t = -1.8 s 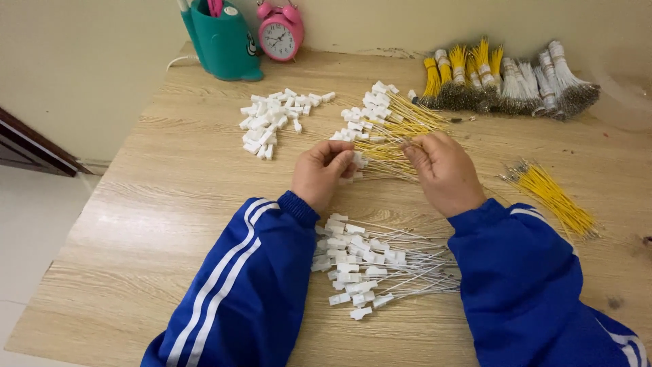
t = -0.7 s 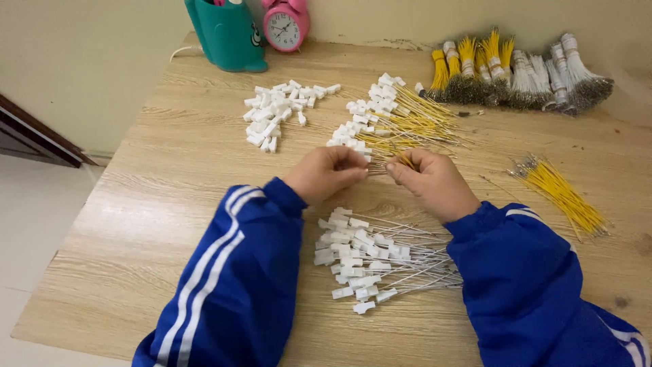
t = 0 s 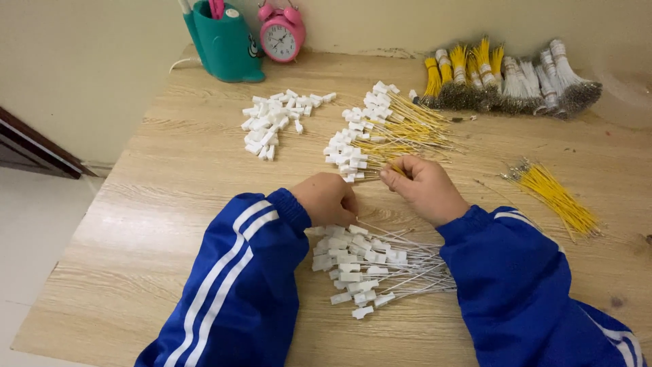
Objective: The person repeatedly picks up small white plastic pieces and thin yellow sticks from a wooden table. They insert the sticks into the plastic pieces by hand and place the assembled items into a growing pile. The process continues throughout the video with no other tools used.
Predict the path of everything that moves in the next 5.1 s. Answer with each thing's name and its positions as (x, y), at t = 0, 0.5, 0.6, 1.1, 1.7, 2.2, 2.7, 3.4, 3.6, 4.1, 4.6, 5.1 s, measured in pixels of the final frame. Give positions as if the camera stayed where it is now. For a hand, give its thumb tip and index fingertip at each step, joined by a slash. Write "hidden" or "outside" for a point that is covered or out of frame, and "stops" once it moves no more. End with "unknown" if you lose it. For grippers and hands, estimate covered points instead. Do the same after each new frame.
white plastic connector with wire: (350, 219) (357, 221) (359, 209) (368, 168) (373, 169) (377, 171) (377, 169) (378, 169) (379, 169) (377, 168) (365, 183) (352, 198)
small bunch of yellow wires: (396, 169) (397, 161) (400, 162) (401, 164) (404, 166) (404, 166) (404, 165) (403, 163) (403, 163) (401, 159) (397, 154) (390, 161)
left hand: (355, 219)/(354, 212) (349, 219)/(355, 214) (353, 208)/(363, 199) (365, 174)/(373, 158) (370, 175)/(372, 159) (373, 175)/(376, 161) (371, 173)/(374, 159) (374, 171)/(375, 160) (375, 173)/(376, 161) (373, 171)/(374, 159) (376, 161)/(374, 139) (376, 161)/(376, 154)
right hand: (384, 172)/(387, 178) (388, 167)/(390, 176) (390, 163)/(391, 168) (389, 169)/(391, 171) (391, 170)/(391, 170) (389, 171)/(391, 171) (389, 170)/(389, 171) (391, 163)/(393, 174) (391, 167)/(393, 173) (393, 164)/(391, 173) (401, 156)/(395, 159) (385, 164)/(379, 171)

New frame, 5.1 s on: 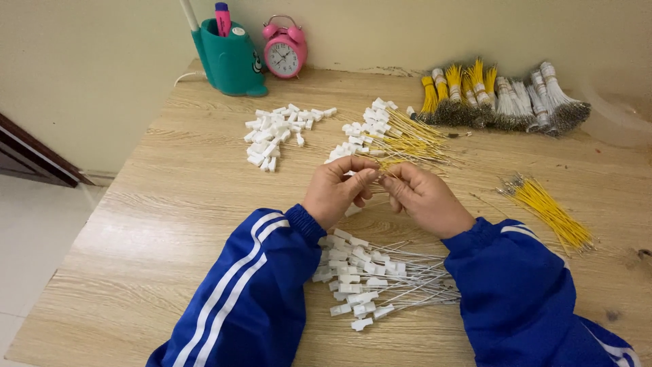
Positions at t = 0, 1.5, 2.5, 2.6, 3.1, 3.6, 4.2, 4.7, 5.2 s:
white plastic connector with wire: hidden (359, 242) (359, 242) (359, 242) (363, 243) (368, 191) stops
small bunch of yellow wires: (389, 174) (394, 173) (383, 198) (383, 192) (392, 185) (399, 185) stops
left hand: (376, 174)/(376, 168) (374, 181)/(375, 166) (357, 224)/(358, 218) (361, 233)/(362, 224) (362, 246)/(364, 238) (364, 188)/(371, 185) (361, 181)/(369, 179) stops
right hand: (385, 177)/(379, 184) (391, 174)/(394, 189) (379, 210)/(378, 215) (379, 201)/(379, 205) (384, 192)/(389, 199) (387, 189)/(392, 201) (394, 187)/(395, 191) (392, 186)/(392, 190) (390, 185)/(391, 188)

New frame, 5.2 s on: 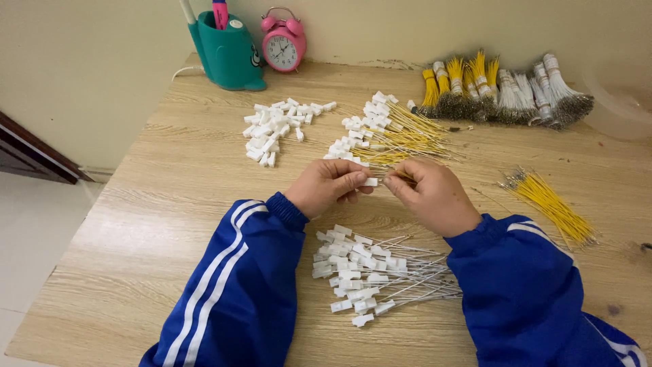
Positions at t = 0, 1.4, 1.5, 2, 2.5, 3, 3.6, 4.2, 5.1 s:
white plastic connector with wire: (371, 181) (352, 176) hidden hidden hidden hidden hidden hidden hidden
white plastic connector with wire: hidden hidden hidden (362, 239) (369, 239) (371, 214) (373, 184) (376, 184) (368, 167)
small bunch of yellow wires: (401, 175) (370, 214) (369, 216) (379, 188) (382, 186) (387, 181) (390, 180) (391, 177) (401, 166)
left hand: (364, 175)/(371, 173) (362, 182)/(370, 170) (364, 188)/(370, 179) (355, 233)/(359, 225) (360, 239)/(362, 230) (363, 221)/(366, 214) (370, 174)/(373, 174) (373, 176)/(377, 175) (363, 162)/(366, 160)
right hand: (389, 180)/(391, 182) (359, 224)/(364, 222) (352, 222)/(366, 222) (376, 195)/(377, 198) (378, 189)/(381, 192) (384, 181)/(384, 186) (385, 184)/(384, 181) (386, 174)/(388, 184) (394, 168)/(397, 174)

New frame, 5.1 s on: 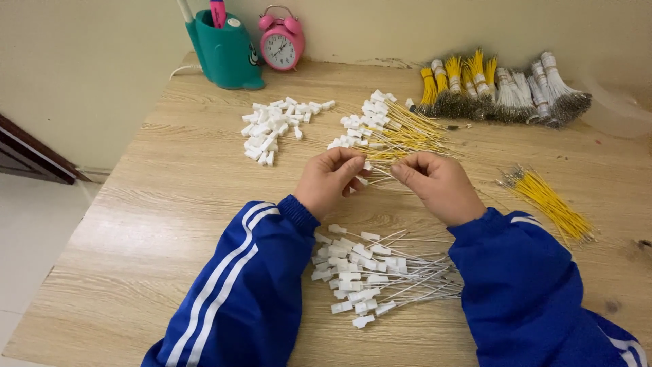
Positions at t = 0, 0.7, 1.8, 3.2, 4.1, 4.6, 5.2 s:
white plastic connector with wire: (366, 165) (370, 172) (372, 174) (375, 176) hidden hidden hidden
white plastic connector with wire: (337, 228) (337, 228) (337, 228) (337, 228) (339, 230) (378, 183) (377, 181)
small bunch of yellow wires: (399, 163) (407, 172) (405, 174) (395, 175) (360, 223) (398, 181) (395, 173)
left hand: (362, 160)/(365, 158) (365, 157)/(367, 168) (366, 159)/(369, 169) (371, 163)/(370, 172) (359, 164)/(360, 151) (372, 174)/(376, 177) (370, 172)/(374, 171)
right hand: (393, 165)/(396, 171) (396, 173)/(398, 172) (392, 173)/(394, 176) (388, 173)/(387, 176) (354, 233)/(373, 236) (387, 182)/(390, 185) (393, 175)/(386, 175)

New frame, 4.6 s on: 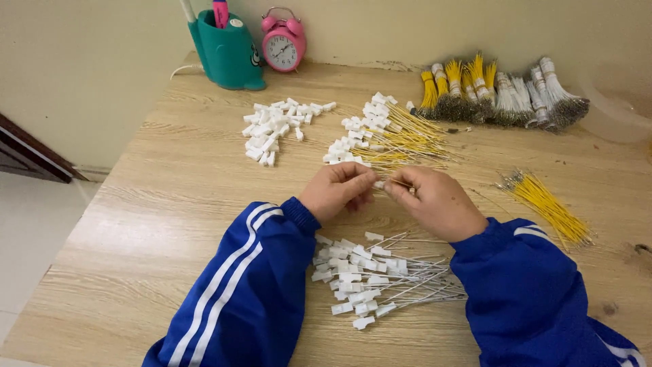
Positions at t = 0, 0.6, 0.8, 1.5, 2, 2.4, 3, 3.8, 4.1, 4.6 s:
left hand: (372, 176)/(376, 179) (371, 174)/(375, 172) (371, 173)/(374, 175) (373, 174)/(375, 177) (364, 168)/(371, 168) (365, 171)/(373, 169) (366, 175)/(371, 168) (373, 181)/(375, 174) (368, 173)/(370, 165) (369, 186)/(381, 177)
right hand: (388, 183)/(390, 187) (394, 176)/(387, 176) (394, 179)/(389, 179) (390, 178)/(389, 182) (393, 180)/(394, 183) (393, 181)/(395, 184) (395, 182)/(395, 182) (390, 179)/(391, 182) (392, 194)/(390, 191) (376, 217)/(388, 222)

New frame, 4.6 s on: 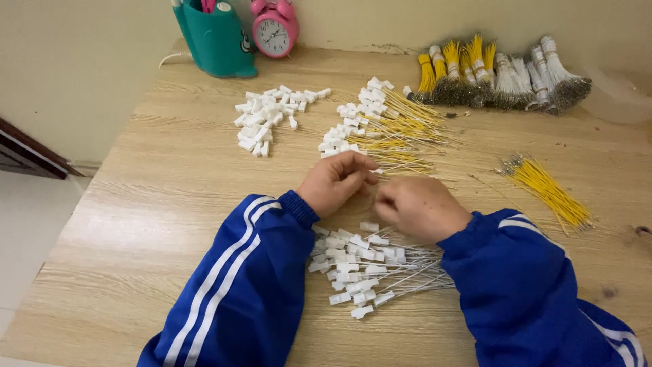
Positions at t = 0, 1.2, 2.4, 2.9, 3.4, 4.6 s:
white plastic connector with wire: (369, 226) (374, 180) (361, 153) (364, 156) (369, 164) (374, 167)
single yellow wire: (491, 189) (496, 187) (378, 149) (386, 155) (387, 162) (385, 166)
left hand: (365, 173)/(377, 164) (368, 179)/(372, 174) (357, 154)/(359, 147) (358, 157)/(363, 150) (362, 162)/(369, 156) (368, 167)/(370, 160)
right hand: (372, 205)/(385, 210) (495, 189)/(500, 183) (382, 152)/(379, 153) (389, 157)/(389, 158) (386, 161)/(388, 161) (387, 162)/(385, 167)

